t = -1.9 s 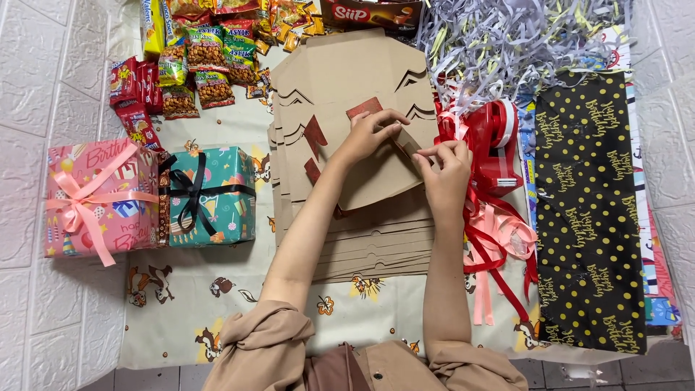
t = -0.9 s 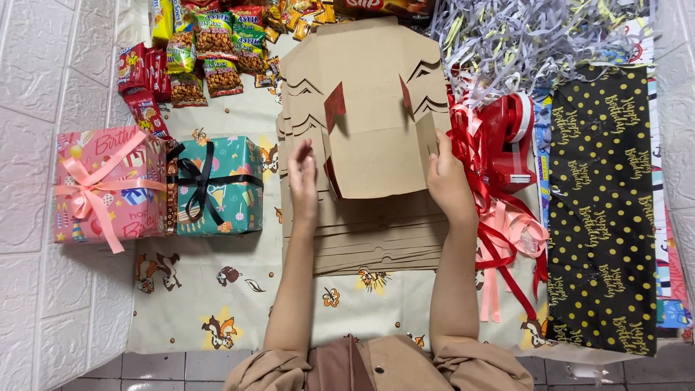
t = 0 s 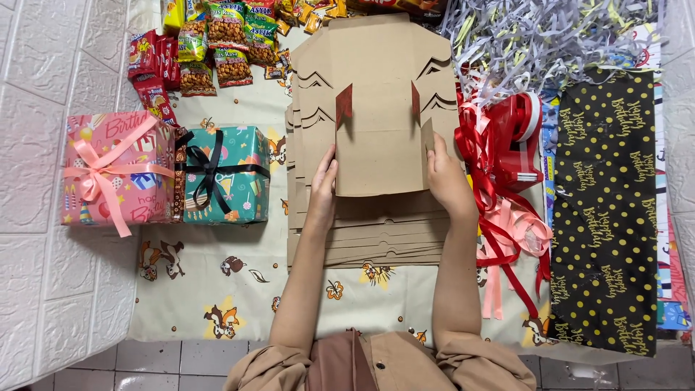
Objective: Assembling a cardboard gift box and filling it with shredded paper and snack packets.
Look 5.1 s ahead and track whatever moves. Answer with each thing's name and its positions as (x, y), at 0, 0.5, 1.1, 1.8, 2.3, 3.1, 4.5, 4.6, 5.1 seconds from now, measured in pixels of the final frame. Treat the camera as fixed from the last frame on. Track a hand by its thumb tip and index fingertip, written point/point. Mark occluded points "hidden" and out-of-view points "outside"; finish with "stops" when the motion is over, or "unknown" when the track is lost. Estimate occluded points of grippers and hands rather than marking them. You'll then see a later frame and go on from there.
brown cardboard box with red flaps: (380, 147) (381, 150) (374, 147) (380, 140) (380, 143) (386, 150) (368, 135) (371, 136) (380, 150)
left hand: (336, 163)/(331, 147) (334, 162)/(326, 143) (334, 161)/(328, 146) (332, 164)/(332, 158) (327, 157)/(325, 154) (323, 158)/(322, 158) (311, 158)/(312, 155) (316, 159)/(315, 156) (338, 170)/(334, 168)
right hand: (431, 154)/(430, 134) (428, 160)/(426, 136) (386, 116)/(375, 101) (348, 96)/(344, 85) (344, 109)/(344, 99) (345, 137)/(350, 123) (439, 58)/(418, 80) (430, 63)/(419, 89) (365, 130)/(353, 117)

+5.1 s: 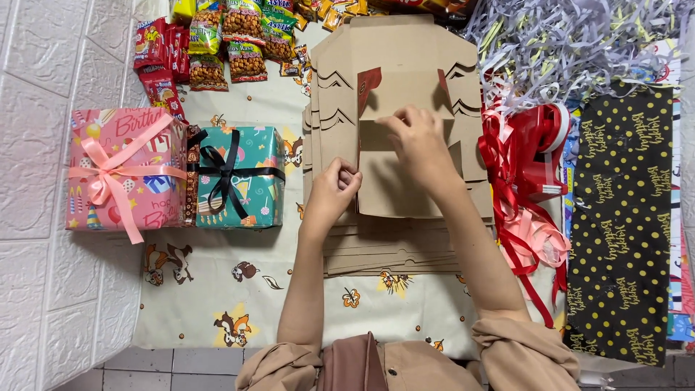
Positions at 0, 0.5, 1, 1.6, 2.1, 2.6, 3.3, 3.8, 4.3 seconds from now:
left hand: (359, 177)/(354, 174) (351, 181)/(350, 174) (345, 183)/(345, 177) (353, 177)/(350, 178) (356, 178)/(349, 176) (380, 167)/(366, 144) (458, 160)/(454, 153) (461, 164)/(460, 159) (458, 166)/(467, 158)
right hand: (390, 137)/(380, 123) (368, 136)/(360, 136) (369, 135)/(364, 133) (360, 163)/(354, 162) (366, 175)/(358, 166) (458, 178)/(476, 160) (463, 189)/(459, 177) (462, 188)/(456, 176) (458, 187)/(458, 176)

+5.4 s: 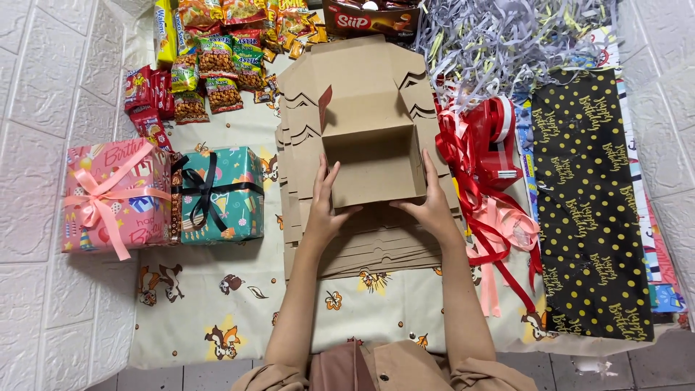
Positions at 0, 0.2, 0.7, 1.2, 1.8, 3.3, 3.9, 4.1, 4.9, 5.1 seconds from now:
left hand: (363, 209)/(338, 163) (363, 204)/(341, 163) (363, 203)/(336, 160) (361, 201)/(337, 162) (341, 204)/(348, 190) (343, 201)/(356, 194) (321, 196)/(338, 201) (285, 184)/(306, 195) (211, 132)/(230, 127) (202, 130)/(225, 128)
right hand: (390, 205)/(426, 147) (388, 196)/(426, 149) (388, 198)/(422, 155) (391, 196)/(420, 160) (408, 194)/(417, 164) (415, 187)/(411, 165) (421, 190)/(421, 169) (397, 168)/(389, 151) (170, 67)/(168, 58) (169, 65)/(171, 62)

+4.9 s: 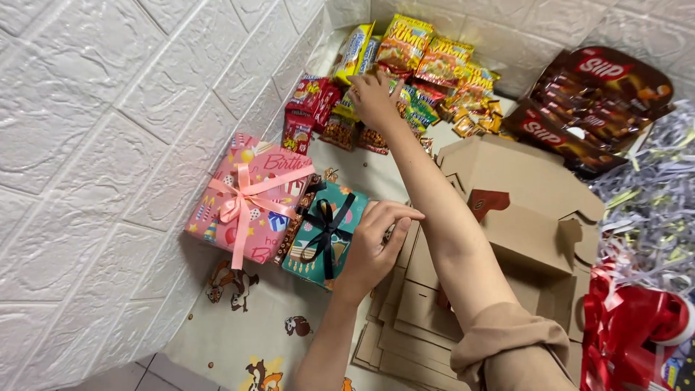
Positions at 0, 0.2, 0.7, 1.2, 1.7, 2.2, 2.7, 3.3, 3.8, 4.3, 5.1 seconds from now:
yellow Walens Choco Soes packet: (352, 53) (352, 53) (369, 35) (517, 214) (560, 276) (502, 220) (423, 255) (430, 261) stops
left hand: (408, 218)/(424, 219) (399, 210)/(414, 214) (389, 211)/(406, 211) (456, 251)/(464, 218) (497, 283)/(476, 242) (431, 234)/(412, 207) (415, 231)/(411, 215) (683, 326)/(691, 308) outside (687, 210)/outside outside
right hand: (347, 93)/(347, 82) (345, 90)/(345, 85) (407, 41)/(399, 23) (632, 263)/(597, 235) (613, 313)/(660, 293) (544, 242)/(580, 223) (434, 272)/(443, 263) (684, 248)/outside outside outside outside

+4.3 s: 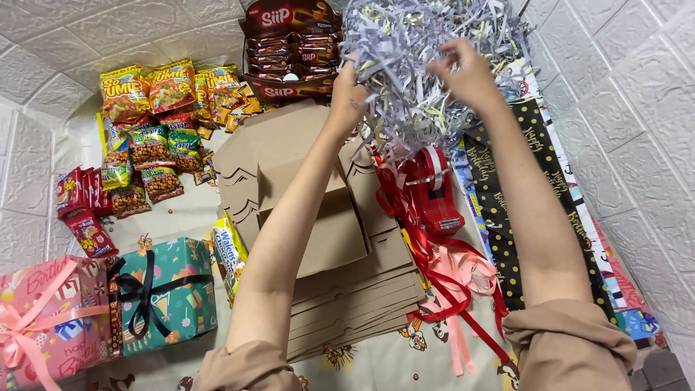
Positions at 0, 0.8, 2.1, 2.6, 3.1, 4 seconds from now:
bunch of lilac shredded paper: (393, 60) (399, 70) (243, 158) (306, 240) (309, 235) (293, 238)
left hand: (365, 89)/(381, 55) (399, 76)/(407, 69) (252, 187)/(253, 176) (283, 247)/(277, 210) (291, 260)/(302, 249) (265, 282)/(264, 259)
right hand: (432, 68)/(437, 53) (418, 77)/(424, 29) (440, 143)/(426, 111) (330, 230)/(322, 218) (305, 262)/(296, 262) (306, 278)/(291, 246)

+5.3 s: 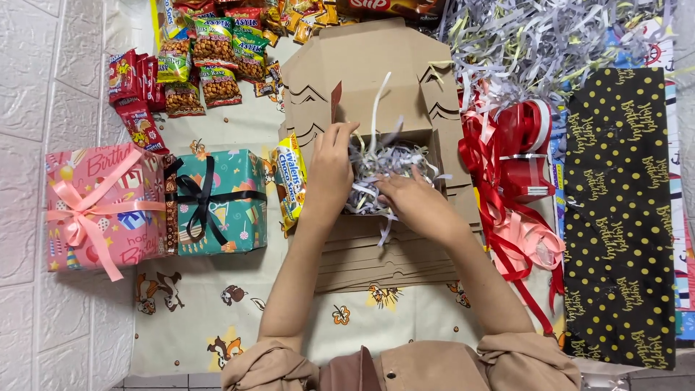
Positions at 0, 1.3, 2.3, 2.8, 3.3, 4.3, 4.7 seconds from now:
yellow Walens Choco Soes packet: (289, 179) (289, 179) (289, 179) (289, 179) (290, 188) (401, 165) (379, 192)
bunch of lilac shredded paper: (389, 176) (382, 177) (380, 185) (389, 197) (371, 216) stops
left hand: (343, 152)/(360, 126) (317, 205)/(328, 186) (356, 193)/(369, 182) (354, 210)/(367, 198) (321, 211)/(286, 182) (353, 242)/(341, 218) (374, 239)/(333, 183)
right hand: (380, 196)/(375, 184) (438, 195)/(441, 188) (363, 152)/(346, 139) (395, 204)/(382, 195) (426, 204)/(418, 187) (417, 191)/(455, 154) (409, 198)/(441, 144)

